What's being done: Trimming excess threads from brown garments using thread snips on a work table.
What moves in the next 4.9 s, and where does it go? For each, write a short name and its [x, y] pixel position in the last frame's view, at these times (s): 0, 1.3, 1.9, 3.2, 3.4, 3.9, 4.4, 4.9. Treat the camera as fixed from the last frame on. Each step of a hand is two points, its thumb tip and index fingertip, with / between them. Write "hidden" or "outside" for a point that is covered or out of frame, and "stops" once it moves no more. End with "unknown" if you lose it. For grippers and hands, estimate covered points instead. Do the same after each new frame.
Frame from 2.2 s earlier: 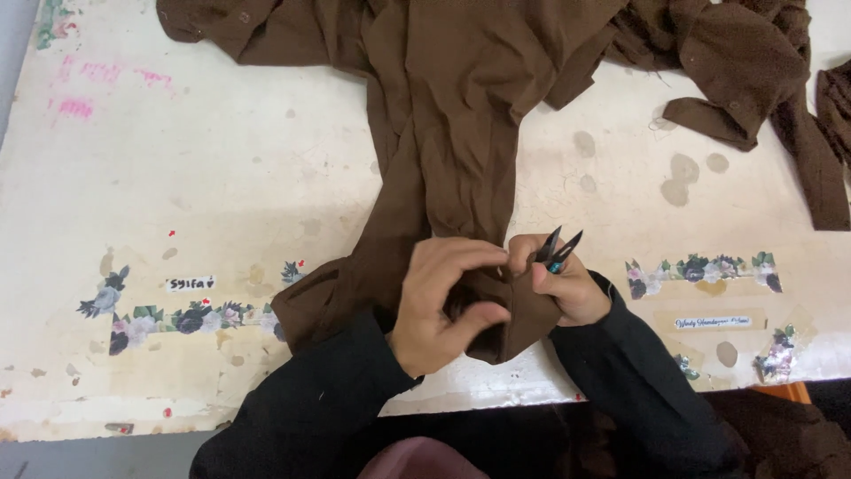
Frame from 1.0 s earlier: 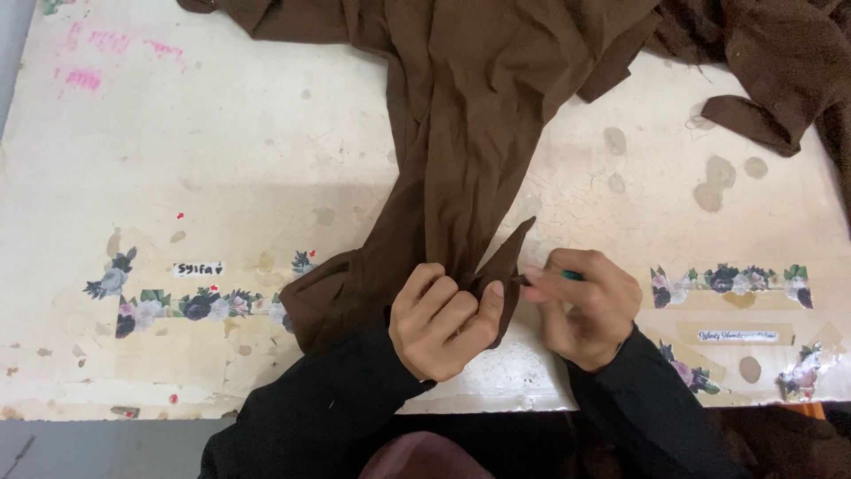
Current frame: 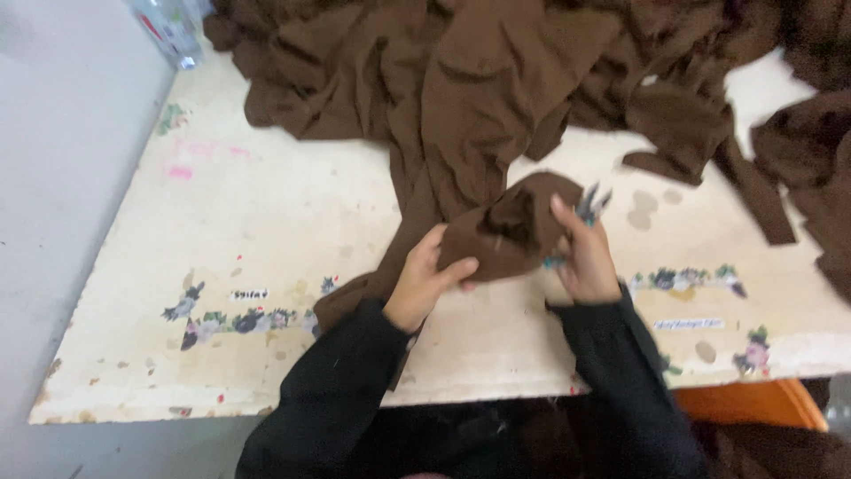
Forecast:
brown long-sleeved garment: [452, 113] [470, 276] [475, 270] [471, 272] [476, 274] [475, 268] [468, 245] [456, 237]
black and teal thread snips: [585, 216] [514, 428] [491, 386] [487, 400] [491, 399] [487, 404] [514, 423] [514, 416]
left hand: [480, 270]/[477, 229] [463, 406]/[464, 415] [456, 399]/[454, 372] [447, 389]/[453, 388] [447, 386]/[454, 391] [443, 392]/[449, 398] [469, 403]/[471, 403] [468, 409]/[473, 402]
right hand: [558, 197]/[559, 209] [478, 406]/[476, 397] [473, 367]/[464, 361] [461, 389]/[459, 382] [464, 386]/[460, 377] [472, 390]/[464, 382] [485, 414]/[480, 405] [493, 392]/[498, 387]

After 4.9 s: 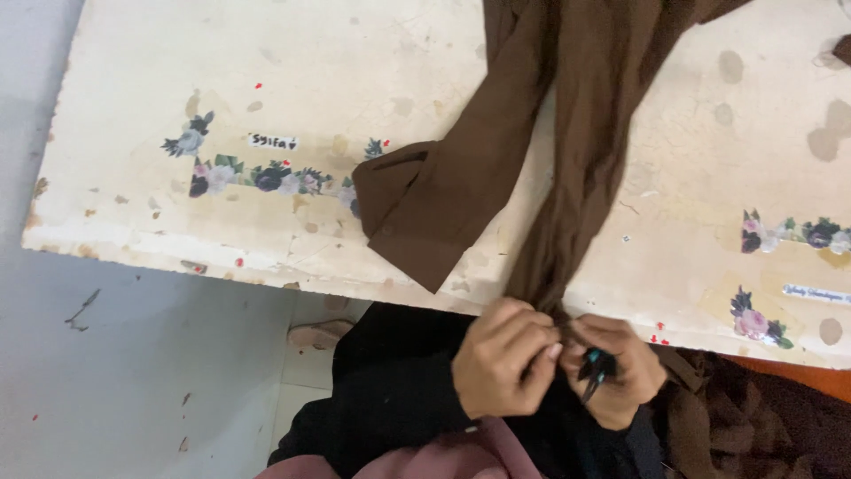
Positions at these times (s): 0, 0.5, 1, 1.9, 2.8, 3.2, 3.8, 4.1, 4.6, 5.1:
brown long-sleeved garment: [578, 113] [623, 128] [540, 157] [532, 159] [539, 159] [540, 159] [575, 167] [563, 159] [544, 167] [528, 165]
black and teal thread snips: [594, 369] [582, 378] [565, 391] [557, 350] [566, 333] [567, 331] [649, 344] [694, 330] [644, 385] [618, 363]
left hand: [553, 343]/[557, 337] [413, 251]/[381, 239] [518, 337]/[513, 335] [512, 352]/[507, 340] [505, 347]/[520, 319] [507, 345]/[522, 319] [493, 333]/[522, 288] [484, 306]/[517, 279] [469, 330]/[476, 307] [474, 335]/[447, 291]
right hand: [571, 334]/[577, 330] [794, 383]/[774, 416] [519, 342]/[527, 325] [516, 354]/[540, 341] [544, 332]/[554, 311] [546, 330]/[554, 315] [606, 343]/[594, 343] [653, 277]/[665, 249] [592, 372]/[613, 335] [661, 385]/[642, 399]

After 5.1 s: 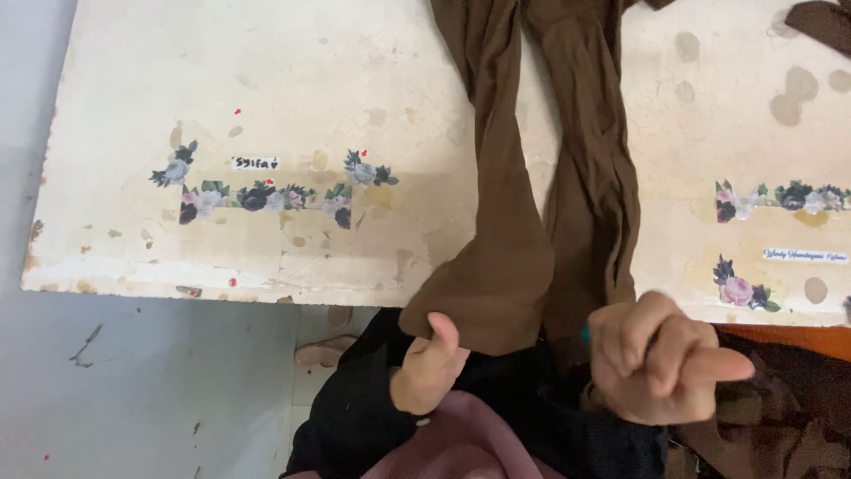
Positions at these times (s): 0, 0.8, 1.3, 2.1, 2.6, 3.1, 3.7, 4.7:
brown long-sleeved garment: [503, 160] [502, 160] [489, 147] [493, 154] [495, 152] [497, 153] [501, 149] [513, 158]
black and teal thread snips: [589, 335] [635, 380] [642, 300] [622, 391] [536, 331] [528, 317] [533, 338] [558, 339]
left hand: [469, 332]/[439, 291] [505, 348]/[499, 367] [430, 335]/[403, 283] [478, 332]/[434, 281] [498, 344]/[485, 318] [502, 348]/[493, 322] [466, 332]/[425, 271] [482, 333]/[472, 282]
right hand: [629, 352]/[615, 367] [595, 362]/[573, 380] [613, 251]/[595, 267] [576, 371]/[571, 378] [520, 329]/[529, 304] [515, 319]/[519, 308] [523, 352]/[541, 318] [553, 328]/[562, 321]

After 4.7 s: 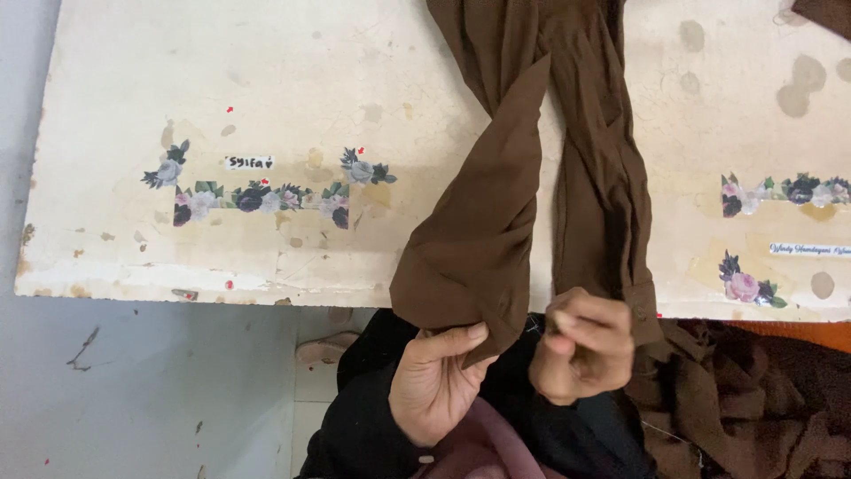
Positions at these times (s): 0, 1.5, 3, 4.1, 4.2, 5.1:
brown long-sleeved garment: [512, 153] [506, 152] [514, 145] [506, 136] [506, 133] [515, 6]
black and teal thread snips: [558, 339] [632, 326] [631, 399] [606, 305] [576, 295] [694, 310]
left hand: [481, 332]/[470, 280] [411, 289]/[425, 244] [486, 332]/[483, 299] [465, 338]/[444, 353] [452, 343]/[453, 332] [540, 222]/[566, 219]
right hand: [553, 328]/[563, 321] [610, 308]/[589, 323] [580, 386]/[567, 376] [577, 314]/[635, 250] [522, 285]/[532, 253] [635, 280]/[627, 284]

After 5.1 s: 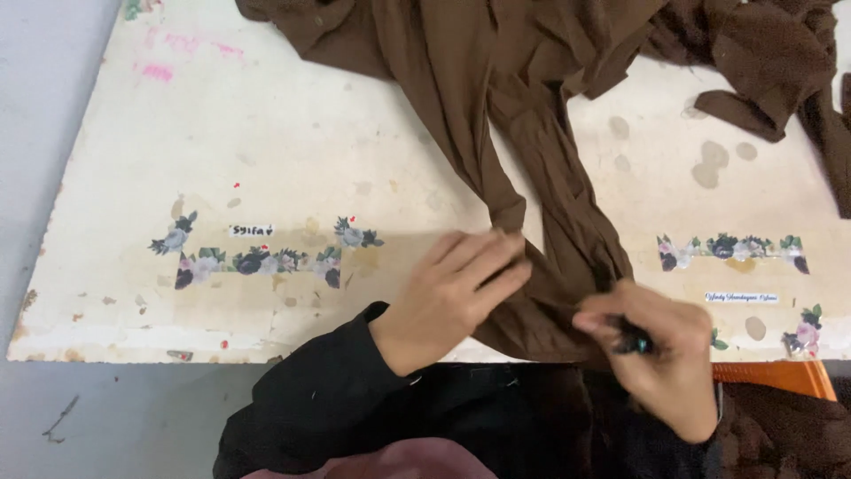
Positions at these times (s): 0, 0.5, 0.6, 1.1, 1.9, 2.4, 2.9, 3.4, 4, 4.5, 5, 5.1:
brown long-sleeved garment: [472, 113] [460, 53] [461, 71] [461, 79] [461, 89] [463, 92] [461, 90] [459, 94] [454, 94] [458, 81] [466, 60] [462, 59]
black and teal thread snips: [628, 337] [634, 258] [570, 253] [560, 246] [599, 243] [547, 254] [548, 256] [559, 249] [529, 239] [590, 240] [567, 257] [559, 261]
left hand: [503, 270]/[523, 267] [493, 228]/[509, 244] [490, 224]/[502, 245] [500, 235]/[478, 224] [514, 244]/[517, 244] [505, 243]/[515, 249] [504, 234]/[506, 233] [497, 232]/[501, 224] [495, 235]/[486, 255] [465, 259]/[456, 251] [468, 237]/[454, 194] [494, 245]/[483, 248]
right hand: [581, 315]/[576, 319] [594, 234]/[581, 242] [512, 263]/[529, 232] [524, 238]/[518, 235] [567, 219]/[558, 238] [540, 259]/[544, 238] [537, 255]/[552, 236] [548, 249]/[561, 229] [512, 250]/[521, 230] [557, 220]/[564, 216] [525, 257]/[527, 265] [513, 262]/[514, 268]

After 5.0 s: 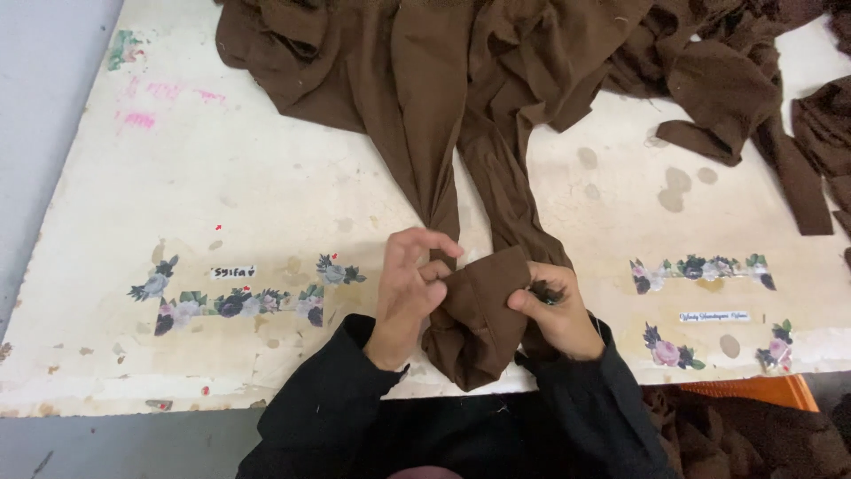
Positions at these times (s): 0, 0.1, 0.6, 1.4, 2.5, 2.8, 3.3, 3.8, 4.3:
brown long-sleeved garment: [439, 113] [435, 112] [444, 104] [441, 123] [443, 130] [455, 117] [460, 104] [435, 95] [435, 98]
black and teal thread snips: [547, 291] [539, 297] [566, 336] [529, 376] [531, 358] [543, 360] [528, 306] [498, 241] [500, 239]
left hand: [447, 282]/[433, 238] [474, 285]/[464, 287] [490, 414]/[502, 400] [389, 363]/[376, 384] [497, 348]/[475, 285] [490, 315]/[490, 312] [470, 234]/[465, 232] [445, 235]/[440, 235] [460, 238]/[431, 232]
right hand: [506, 293]/[509, 301] [495, 299]/[496, 304] [537, 332]/[516, 306] [517, 361]/[502, 340] [518, 338]/[500, 334] [522, 336]/[524, 323] [514, 300]/[474, 283] [456, 238]/[457, 238] [459, 236]/[463, 238]

